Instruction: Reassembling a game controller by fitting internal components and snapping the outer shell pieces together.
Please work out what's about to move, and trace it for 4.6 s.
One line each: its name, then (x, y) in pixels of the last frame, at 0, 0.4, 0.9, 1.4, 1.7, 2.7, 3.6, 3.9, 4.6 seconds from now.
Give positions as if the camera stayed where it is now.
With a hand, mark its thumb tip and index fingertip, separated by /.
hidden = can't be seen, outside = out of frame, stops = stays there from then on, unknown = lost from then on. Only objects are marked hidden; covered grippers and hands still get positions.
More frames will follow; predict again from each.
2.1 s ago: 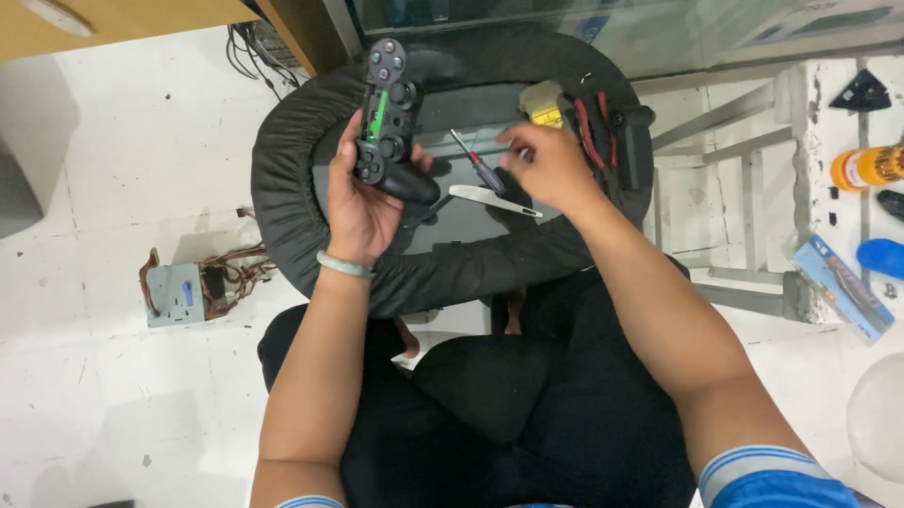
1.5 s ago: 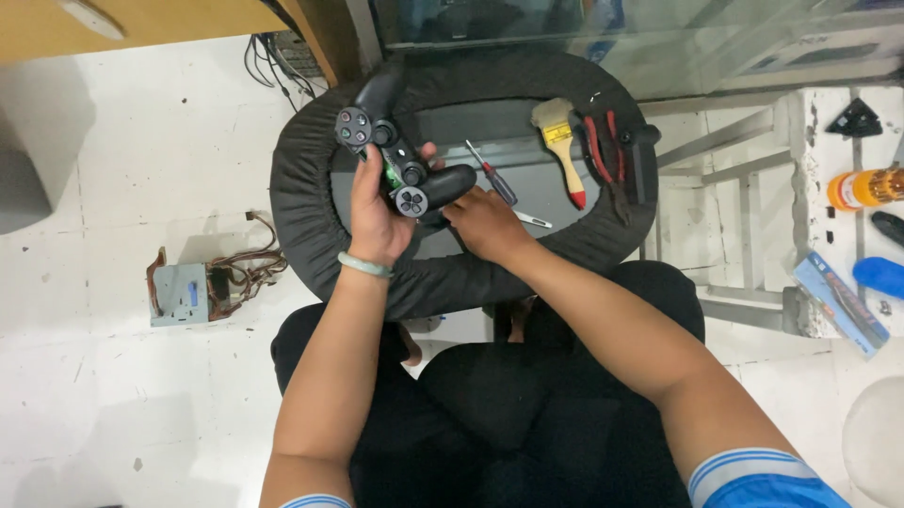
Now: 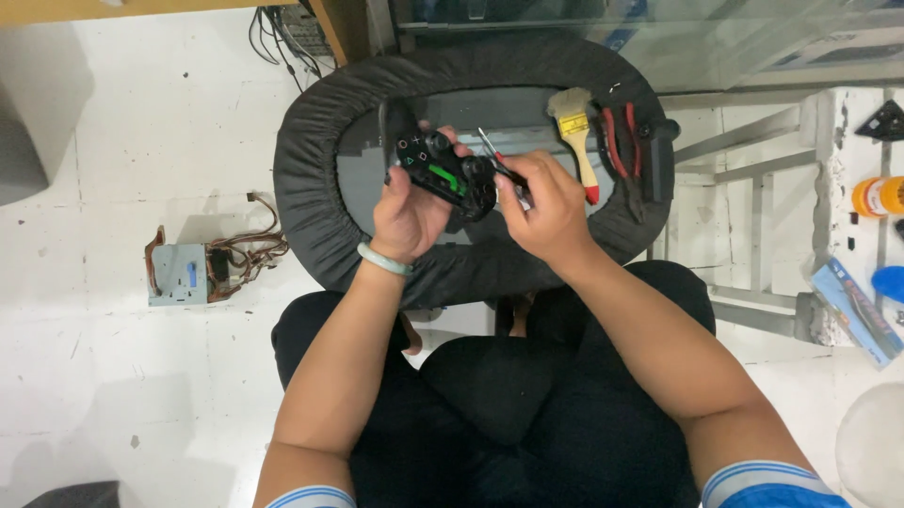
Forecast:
black game controller: (439, 164) (433, 162) (448, 198) (449, 211) (450, 217) (455, 241) (454, 235) stops
black tweezers: (510, 175) (486, 196) (509, 216) (505, 229) (502, 238) (495, 287) (502, 279) (506, 273) (509, 262)
left hand: (396, 168)/(432, 124) (393, 159)/(423, 125) (375, 199)/(432, 158) (382, 225)/(433, 170) (379, 242)/(434, 176) (386, 279)/(429, 208) (388, 273)/(426, 201) (385, 271)/(427, 201) (423, 268)/(430, 202)
right hand: (497, 176)/(499, 162) (480, 192)/(481, 182) (512, 212)/(507, 203) (503, 226)/(495, 219) (505, 237)/(497, 230) (499, 293)/(501, 280) (511, 276)/(507, 268) (514, 272)/(513, 265) (512, 264)/(511, 251)

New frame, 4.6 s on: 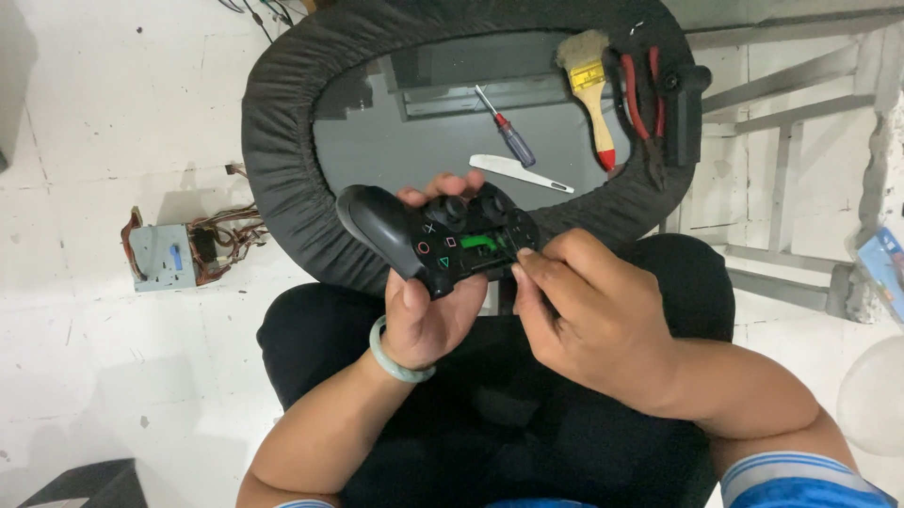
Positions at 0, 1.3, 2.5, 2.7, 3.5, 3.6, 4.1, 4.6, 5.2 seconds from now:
black game controller: (455, 237) (428, 248) (435, 252) (440, 252) (444, 256) (446, 256) (457, 237) (469, 227) (473, 248)
black tweezers: (517, 260) (501, 279) (510, 284) (512, 286) (507, 294) (507, 293) (502, 284) (507, 281) (553, 229)
left hand: (415, 288)/(421, 202) (366, 318)/(386, 223) (348, 308)/(393, 219) (357, 309)/(397, 221) (355, 305)/(412, 225) (357, 303)/(414, 223) (365, 256)/(421, 198) (374, 220)/(441, 185) (380, 198)/(485, 195)
right hand: (522, 268)/(521, 254) (504, 284)/(499, 269) (518, 289)/(521, 277) (521, 291)/(520, 280) (517, 301)/(519, 286) (516, 297)/(516, 284) (517, 295)/(514, 276) (511, 288)/(518, 288) (558, 240)/(562, 219)

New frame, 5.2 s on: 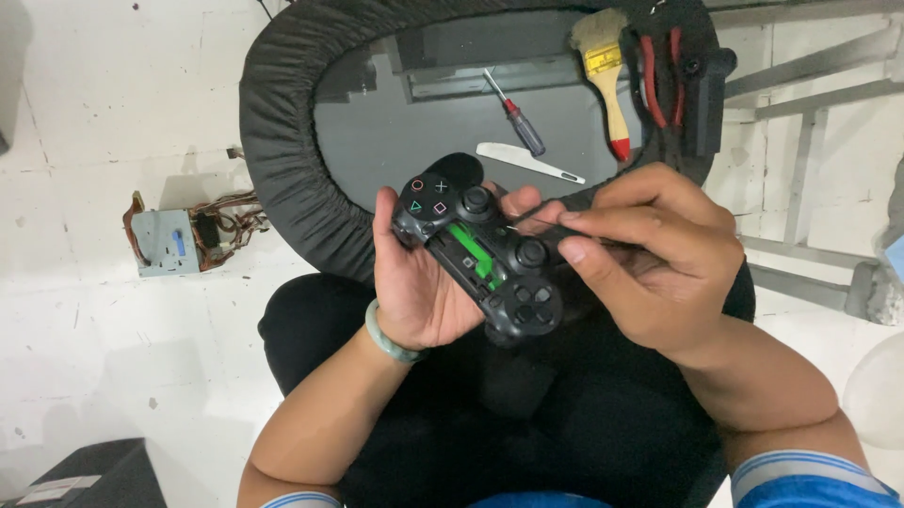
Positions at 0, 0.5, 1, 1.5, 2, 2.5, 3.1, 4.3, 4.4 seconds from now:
black game controller: (477, 246) (487, 240) (483, 237) (489, 236) (480, 199) (481, 197) (415, 143) (485, 142) (481, 132)
black tweezers: (562, 229) (533, 250) (527, 253) (518, 255) (525, 221) (522, 147) (520, 98) hidden hidden
left hand: (380, 192)/(490, 191) (402, 195)/(488, 201) (408, 207)/(490, 195) (417, 203)/(500, 198) (405, 157)/(491, 160) (418, 157)/(497, 163) (406, 126)/(418, 105) (477, 119)/(504, 117) (470, 110)/(497, 113)
right hand: (567, 240)/(572, 218) (531, 248)/(531, 242) (529, 252)/(529, 247) (521, 257)/(521, 251) (513, 205)/(509, 210) (513, 196)/(510, 210) (524, 103)/(524, 97) (551, 105)/(518, 104) (542, 106)/(512, 103)

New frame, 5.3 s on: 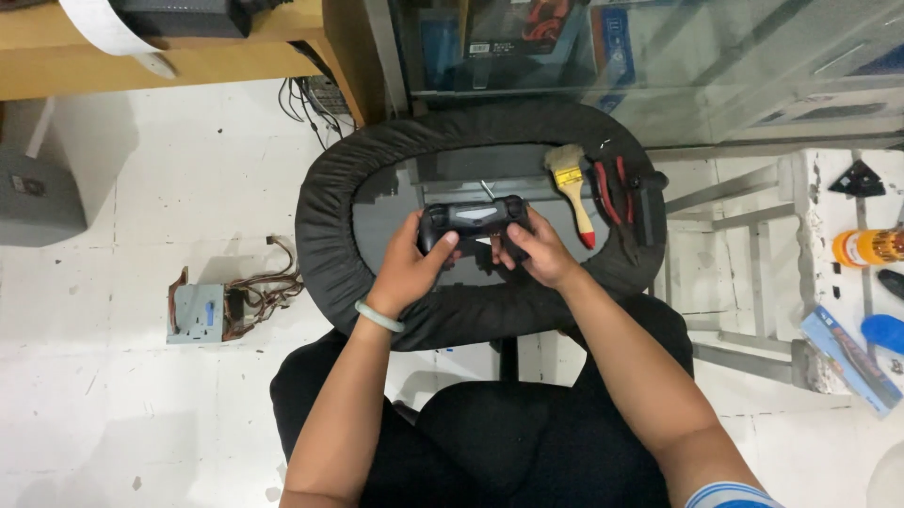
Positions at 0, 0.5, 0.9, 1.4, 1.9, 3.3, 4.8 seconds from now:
black game controller: (475, 224) (474, 222) (473, 211) (477, 224) (394, 180) (401, 176) (428, 185)
screwdriver with red and dark blue handle: (496, 202) (496, 202) (496, 202) (496, 202) (496, 202) (607, 135) (612, 166)
left hand: (452, 235)/(445, 218) (450, 224)/(448, 213) (457, 228)/(444, 195) (434, 213)/(447, 196) (388, 203)/(366, 173) (364, 196)/(363, 171) (357, 197)/(384, 168)
right hand: (509, 225)/(495, 216) (519, 199)/(494, 216) (523, 204)/(517, 174) (525, 193)/(506, 197) (570, 190)/(569, 185) (603, 134)/(610, 139) (599, 165)/(595, 158)

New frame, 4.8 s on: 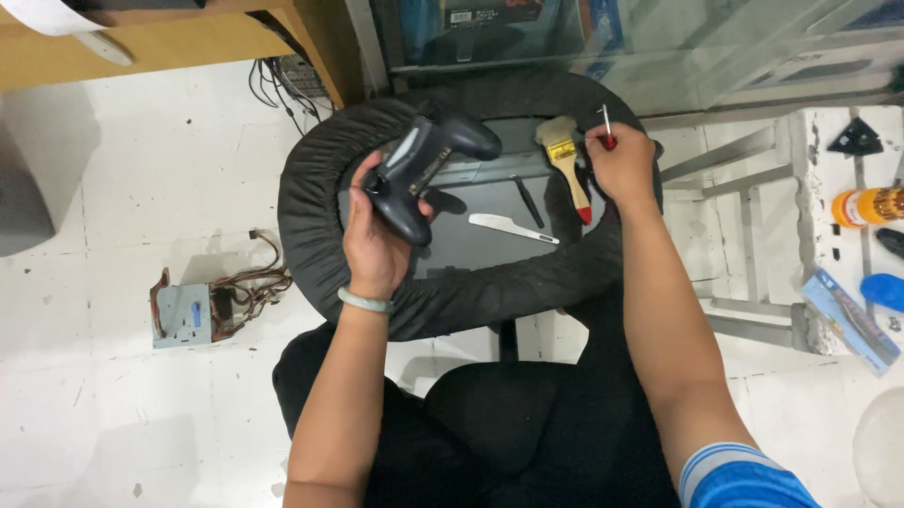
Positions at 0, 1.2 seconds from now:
black game controller: (422, 169) (236, 159)
screwdriver with red and dark blue handle: (610, 141) (556, 170)
left hand: (349, 185)/(375, 154) (189, 208)/(199, 177)
right hand: (593, 142)/(589, 135) (564, 178)/(562, 177)

